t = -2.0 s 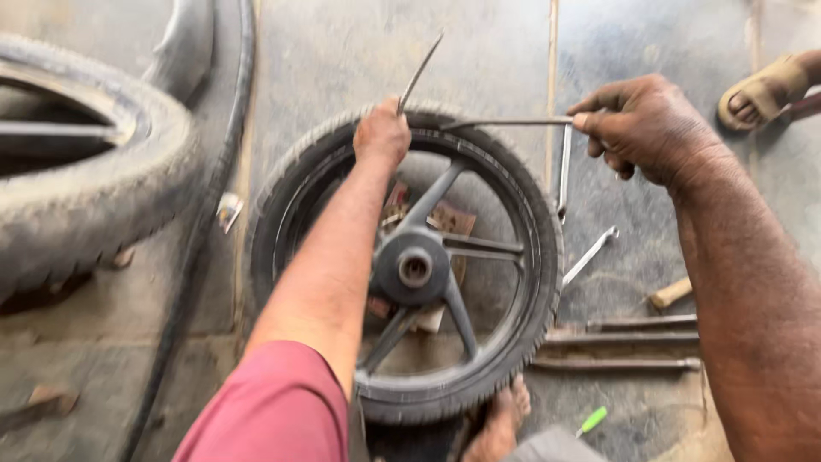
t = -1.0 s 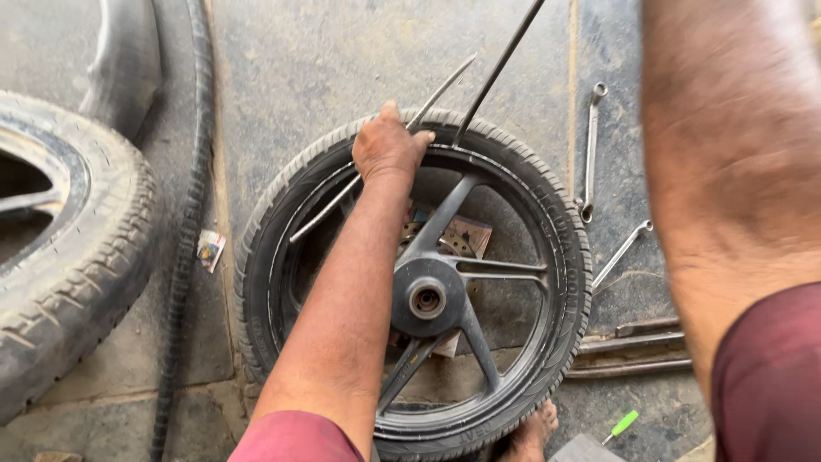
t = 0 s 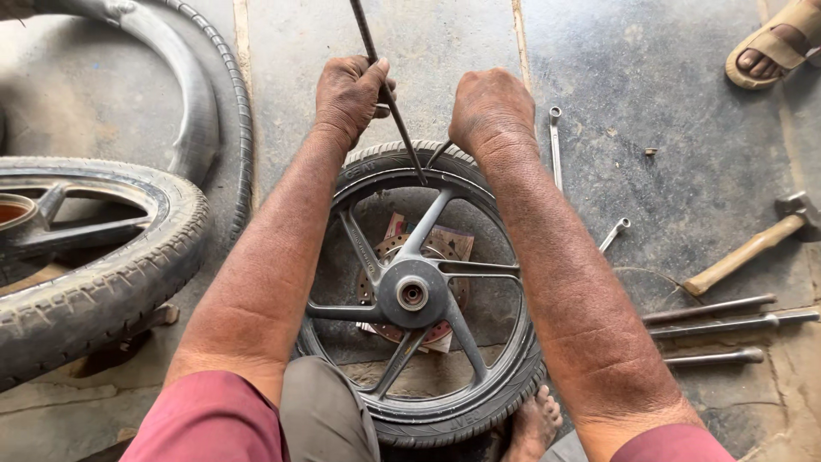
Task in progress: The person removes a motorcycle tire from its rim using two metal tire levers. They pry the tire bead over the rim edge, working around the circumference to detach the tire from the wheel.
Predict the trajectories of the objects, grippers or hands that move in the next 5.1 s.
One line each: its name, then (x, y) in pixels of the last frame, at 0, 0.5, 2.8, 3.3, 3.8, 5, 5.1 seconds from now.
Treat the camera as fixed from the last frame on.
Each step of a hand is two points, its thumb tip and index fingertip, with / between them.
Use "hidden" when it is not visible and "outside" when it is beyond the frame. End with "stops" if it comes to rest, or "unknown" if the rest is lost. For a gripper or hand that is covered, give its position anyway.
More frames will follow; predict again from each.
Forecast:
ribbed rebar tire lever: (384, 83) (321, 147) hidden hidden hidden hidden hidden
smooth tire lever with hooked end: (448, 144) (447, 148) (708, 176) (610, 337) hidden (507, 214) (499, 174)
left hand: (384, 61)/(389, 77) (362, 137)/(363, 137) unknown
right hand: (470, 115)/(471, 109) (469, 116)/(471, 112) (762, 172)/(765, 163) (631, 339)/(629, 334) (591, 448)/(581, 437) (541, 220)/(539, 213) (530, 165)/(526, 161)

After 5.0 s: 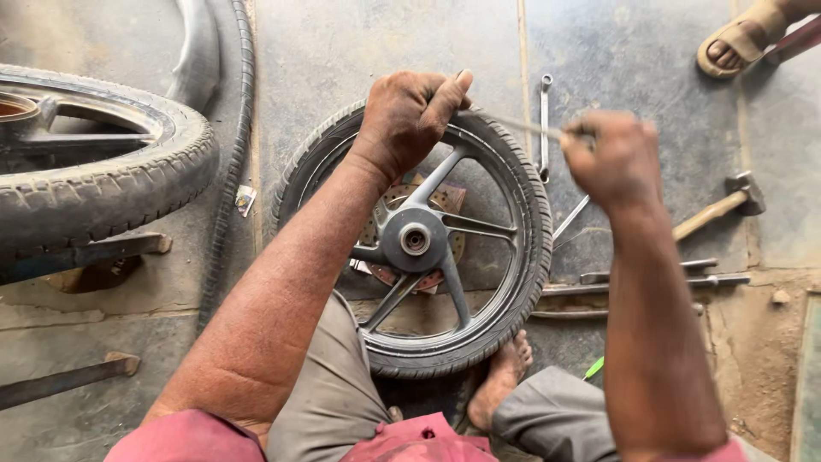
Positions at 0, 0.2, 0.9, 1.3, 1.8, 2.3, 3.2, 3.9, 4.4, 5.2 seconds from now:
ribbed rebar tire lever: hidden hidden hidden hidden outside (467, 16) (436, 165) (421, 213) (419, 204) (398, 208)
smooth tire lever with hooked end: (532, 128) (527, 94) (515, 62) (512, 55) (495, 81) (495, 98) (499, 114) (532, 154) (606, 169) (540, 197)
left hand: (466, 78)/(461, 106) (470, 73)/(465, 102) (466, 70)/(461, 101) (474, 57)/(468, 91) outside outside (441, 200)/(429, 195) (413, 273)/(404, 271) (417, 262)/(371, 268) (395, 254)/(377, 276)
right hand: (564, 134)/(562, 130) (559, 86)/(554, 83) (545, 32)/(546, 40) (538, 30)/(541, 37) (514, 78)/(515, 74) (508, 102)/(514, 106) (520, 117)/(519, 124) (582, 175)/(581, 180) (602, 223)/(604, 230) (534, 225)/(534, 224)

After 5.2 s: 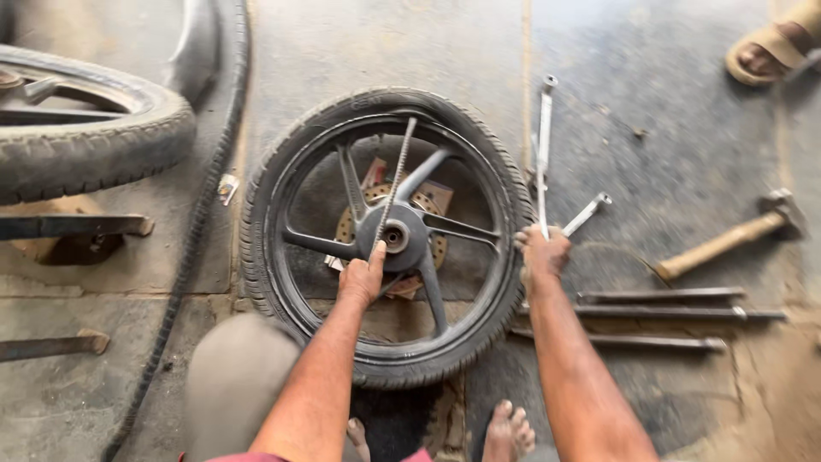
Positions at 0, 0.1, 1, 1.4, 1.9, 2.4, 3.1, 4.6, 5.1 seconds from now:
motorcycle wheel with black tire: (390, 236) (392, 236) (409, 230) (408, 228) (421, 213) (406, 229) (381, 231) (388, 244) (389, 245)
ribbed rebar tire lever: (391, 199) (385, 196) (369, 204) (366, 205) (392, 177) (405, 137) (407, 199) (421, 198) (422, 200)
smooth tire lever with hooked end: (540, 193) (536, 168) (182, 158) (171, 222) (207, 366) (292, 258) (633, 259) (636, 239) (613, 252)
left hand: (383, 244)/(368, 268) (378, 242)/(366, 261) (357, 256)/(364, 284) (359, 256)/(362, 281) (357, 257)/(364, 259) (366, 238)/(353, 234) (368, 207)/(339, 229) (369, 200)/(339, 220) (366, 212)/(362, 223)
right hand: (532, 223)/(533, 221) (536, 198)/(534, 199) (235, 212)/(240, 206) (221, 227)/(220, 217) (212, 355)/(214, 353) (313, 236)/(309, 224) (716, 272)/(693, 273) (687, 233)/(688, 249) (661, 264)/(658, 279)

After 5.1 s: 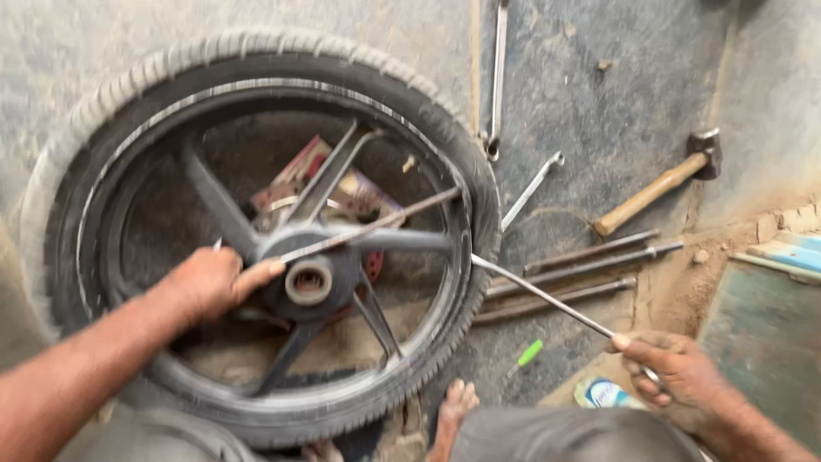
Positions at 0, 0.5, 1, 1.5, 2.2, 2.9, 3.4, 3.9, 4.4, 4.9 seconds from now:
motorcycle wheel with black tire: (293, 263) (292, 277) (298, 272) (297, 279) (306, 274) (306, 277) (301, 269) (290, 269) stops
ribbed rebar tire lever: (344, 236) (345, 254) (351, 241) (352, 253) (357, 247) (352, 246) (351, 241) (336, 243) (351, 244) (352, 255)
smooth tire lever with hooked end: (571, 312) (565, 299) (585, 331) (528, 353) (495, 361) (442, 355) (458, 377) (554, 406) (541, 427) (530, 422)
left hand: (270, 283)/(260, 279) (276, 282)/(231, 296) (278, 277)/(271, 268) (292, 277)/(246, 297) (298, 269)/(251, 288) (288, 270)/(243, 271) (283, 275)/(238, 289) (272, 271)/(226, 287) (290, 258)/(255, 254) (288, 275)/(234, 271)
right hand: (622, 344)/(615, 353) (622, 314)/(622, 321) (623, 356)/(584, 351) (551, 384)/(531, 379) (494, 370)/(477, 371) (394, 424)/(402, 422) (506, 409)/(512, 402) outside/(576, 447) outside/(570, 453) outside/(564, 460)

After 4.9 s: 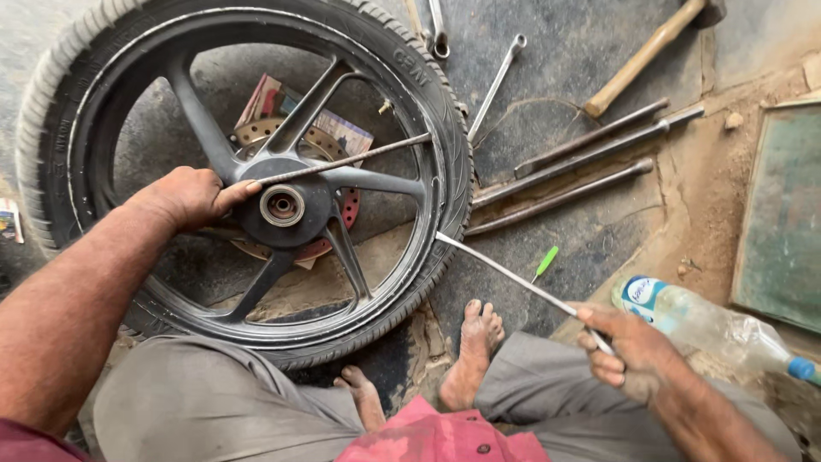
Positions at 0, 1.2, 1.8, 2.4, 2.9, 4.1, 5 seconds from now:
motorcycle wheel with black tire: (269, 193) (262, 177) (280, 186) (278, 182) (282, 185) (270, 180) (269, 184)
ribbed rebar tire lever: (321, 168) (321, 156) (334, 168) (330, 160) (329, 161) (298, 134) (303, 140)
smooth tire lever with hooked end: (529, 286) (515, 256) (518, 264) (471, 266) (406, 226) (393, 245) (530, 263)
left hand: (259, 190)/(221, 204) (249, 220)/(247, 190) (248, 202)/(284, 188) (265, 186)/(244, 187) (269, 179)/(232, 197) (244, 183)/(217, 216) (251, 177)/(223, 203)
right hand: (588, 311)/(570, 314) (557, 271)/(566, 289) (570, 274)/(557, 276) (429, 329)/(455, 333) (300, 274)/(327, 277) (350, 288)/(366, 275) (573, 311)/(561, 316)

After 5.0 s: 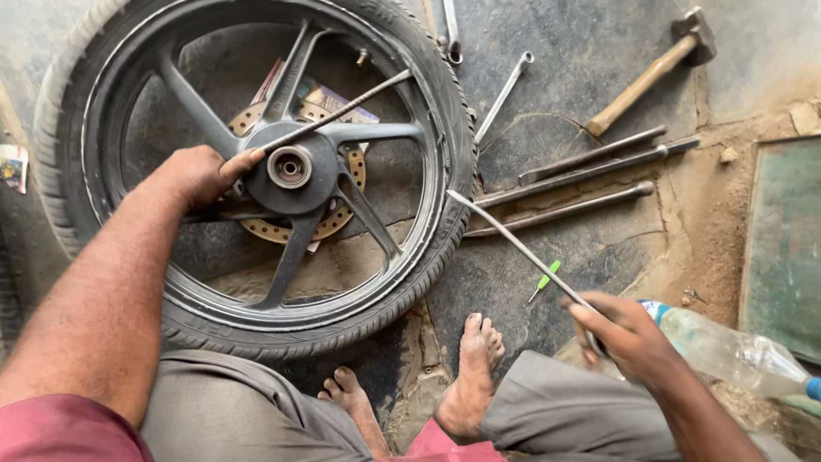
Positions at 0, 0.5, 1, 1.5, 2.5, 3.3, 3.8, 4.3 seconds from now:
ribbed rebar tire lever: (316, 124) (325, 129) (329, 138) (329, 158) (337, 161) (328, 148) (326, 141) (303, 143)
smooth tire lever with hooked end: (535, 261) (544, 297) (536, 296) (526, 306) (516, 300) (471, 245) (435, 193) hidden
left hand: (261, 153)/(227, 181) (271, 154)/(227, 186) (267, 158)/(233, 193) (265, 174)/(224, 208) (269, 179)/(238, 199) (268, 166)/(230, 202) (269, 159)/(233, 196) (264, 162)/(235, 194)
right hand: (579, 309)/(565, 317) (603, 330)/(574, 338) (585, 316)/(571, 331) (569, 321)/(571, 331) (547, 311)/(562, 322) (428, 304)/(440, 297) (343, 219)/(354, 221) (311, 66)/(325, 68)

